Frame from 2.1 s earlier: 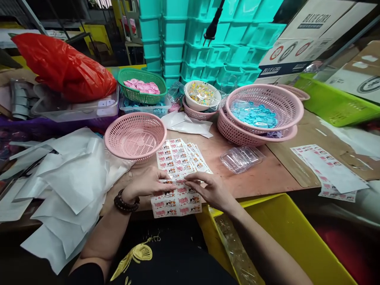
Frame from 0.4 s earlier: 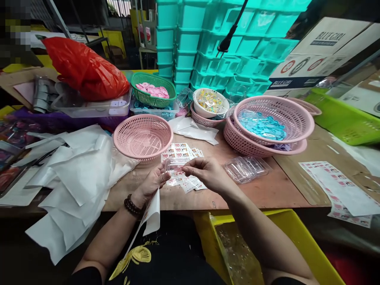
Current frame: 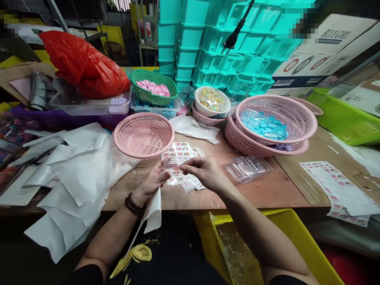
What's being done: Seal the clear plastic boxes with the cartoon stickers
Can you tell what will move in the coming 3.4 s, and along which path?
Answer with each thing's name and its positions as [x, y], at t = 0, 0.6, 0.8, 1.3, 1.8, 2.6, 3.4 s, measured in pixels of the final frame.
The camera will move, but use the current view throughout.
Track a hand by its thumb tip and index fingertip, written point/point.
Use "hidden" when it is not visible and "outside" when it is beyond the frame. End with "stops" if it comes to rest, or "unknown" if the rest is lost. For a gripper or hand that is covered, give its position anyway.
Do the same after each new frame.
cartoon sticker sheet: [152, 214] [153, 213] [152, 213] [150, 212] [154, 215] [193, 214] [193, 210]
clear plastic box: [173, 166] [172, 165] [172, 165] [171, 164] [171, 165] [233, 256] hidden
left hand: [172, 172]/[172, 159] [171, 172]/[170, 160] [170, 172]/[170, 159] [168, 172]/[169, 158] [172, 170]/[167, 158] [196, 162]/[189, 154] [196, 189]/[192, 181]
right hand: [178, 166]/[181, 171] [175, 166]/[181, 172] [175, 166]/[181, 172] [173, 165]/[180, 172] [173, 168]/[179, 170] [233, 259]/[242, 256] [196, 186]/[196, 186]

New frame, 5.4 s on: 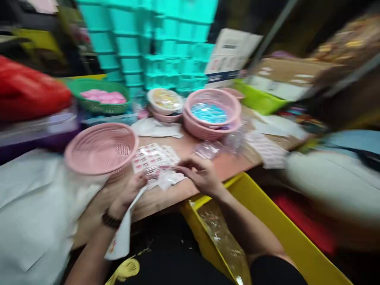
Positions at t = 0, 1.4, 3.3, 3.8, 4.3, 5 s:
cartoon sticker sheet: hidden [114, 233] hidden hidden [154, 188] [157, 200]
clear plastic box: [160, 172] [150, 174] [208, 180] hidden hidden hidden
right hand: [170, 168]/[173, 169] [148, 174]/[158, 174] [212, 202]/[223, 194] [219, 231]/[229, 230] [155, 188]/[160, 184] [163, 184]/[164, 184]

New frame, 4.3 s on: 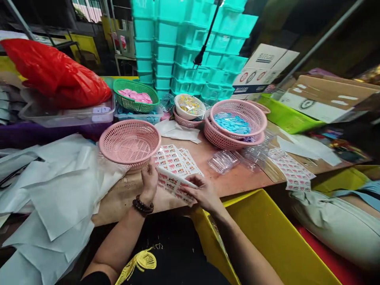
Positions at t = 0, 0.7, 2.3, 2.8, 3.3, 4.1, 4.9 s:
cartoon sticker sheet: [176, 186] [178, 198] hidden hidden [148, 196] [157, 209] [170, 194]
clear plastic box: [218, 164] [218, 164] [168, 175] [168, 179] [161, 171] [165, 174] [258, 223]
right hand: [178, 186]/[182, 184] [185, 184]/[185, 184] [188, 181]/[173, 179] [180, 183]/[168, 184] [199, 171]/[197, 167] [174, 169]/[177, 173] [241, 218]/[255, 219]

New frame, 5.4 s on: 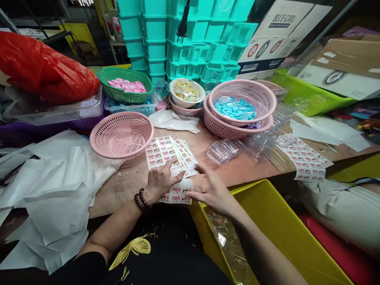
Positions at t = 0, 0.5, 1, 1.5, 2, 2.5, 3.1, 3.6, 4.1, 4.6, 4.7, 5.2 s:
cartoon sticker sheet: [177, 192] [172, 184] [173, 188] [139, 199] [171, 186] [142, 205] [133, 212] [133, 210] [133, 211] [138, 211] [140, 212] [166, 194]
clear plastic box: [218, 152] [218, 152] [218, 152] [217, 151] [194, 154] [177, 159] [162, 164] [161, 163] [160, 164] [159, 164] [160, 160] [253, 226]
left hand: [181, 171]/[174, 161] [167, 173]/[166, 170] [173, 174]/[172, 171] [163, 160]/[174, 166] [189, 163]/[183, 149] [169, 158]/[174, 162] [156, 167]/[159, 163] [154, 166]/[156, 164] [153, 167]/[155, 164] [159, 166]/[155, 162] [158, 166]/[155, 160] [169, 150]/[167, 151]
right hand: [194, 189]/[196, 175] [168, 173]/[169, 170] [190, 174]/[188, 172] [225, 150]/[247, 135] [211, 145]/[224, 136] [187, 160]/[189, 147] [164, 166]/[173, 169] [163, 165]/[171, 167] [164, 166]/[171, 168] [165, 166]/[173, 167] [164, 165]/[177, 157] [240, 219]/[255, 225]

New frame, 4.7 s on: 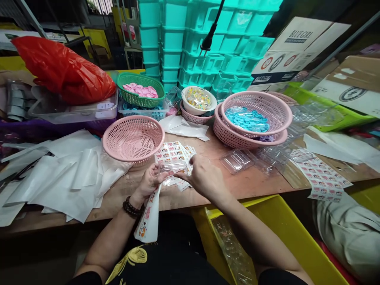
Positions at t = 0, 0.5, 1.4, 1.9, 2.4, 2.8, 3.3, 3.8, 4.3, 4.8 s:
cartoon sticker sheet: [148, 219] [175, 202] [182, 202] [179, 203] [156, 214] [141, 199] [149, 216] [150, 217] [154, 217] [160, 222]
clear plastic box: [170, 166] [263, 245] hidden hidden hidden hidden hidden hidden hidden hidden
clear plastic box: hidden hidden hidden hidden hidden [190, 167] [180, 167] [174, 170] [173, 170] [233, 200]
left hand: [169, 173]/[164, 166] [180, 157]/[177, 157] [175, 191]/[171, 175] [181, 188]/[175, 191] [161, 191]/[157, 192] [181, 167]/[192, 181] [175, 176]/[176, 166] [173, 179]/[171, 170] [175, 177]/[172, 165] [177, 172]/[175, 164]
right hand: [175, 172]/[188, 165] [248, 235]/[264, 243] [182, 189]/[189, 194] [192, 183]/[188, 184] [206, 161]/[213, 146] [202, 166]/[213, 158] [193, 171]/[194, 173] [178, 170]/[183, 174] [177, 171]/[181, 175] [229, 210]/[238, 197]

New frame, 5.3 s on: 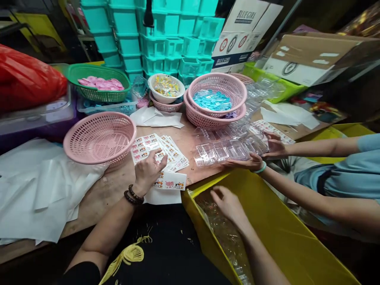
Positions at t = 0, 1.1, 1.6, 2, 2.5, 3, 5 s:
cartoon sticker sheet: [166, 186] [154, 184] [114, 202] [123, 206] [136, 211] [131, 210] [155, 185]
clear plastic box: hidden hidden [227, 128] [161, 142] [149, 154] [145, 159] [204, 204]
left hand: [166, 156]/[161, 151] [151, 167]/[151, 168] [142, 159]/[153, 160] unknown
right hand: [207, 194]/[206, 191] [174, 155]/[173, 152] [214, 131]/[235, 120] [161, 147]/[182, 129] [149, 147]/[170, 125] [156, 156]/[162, 158] [199, 188]/[203, 187]

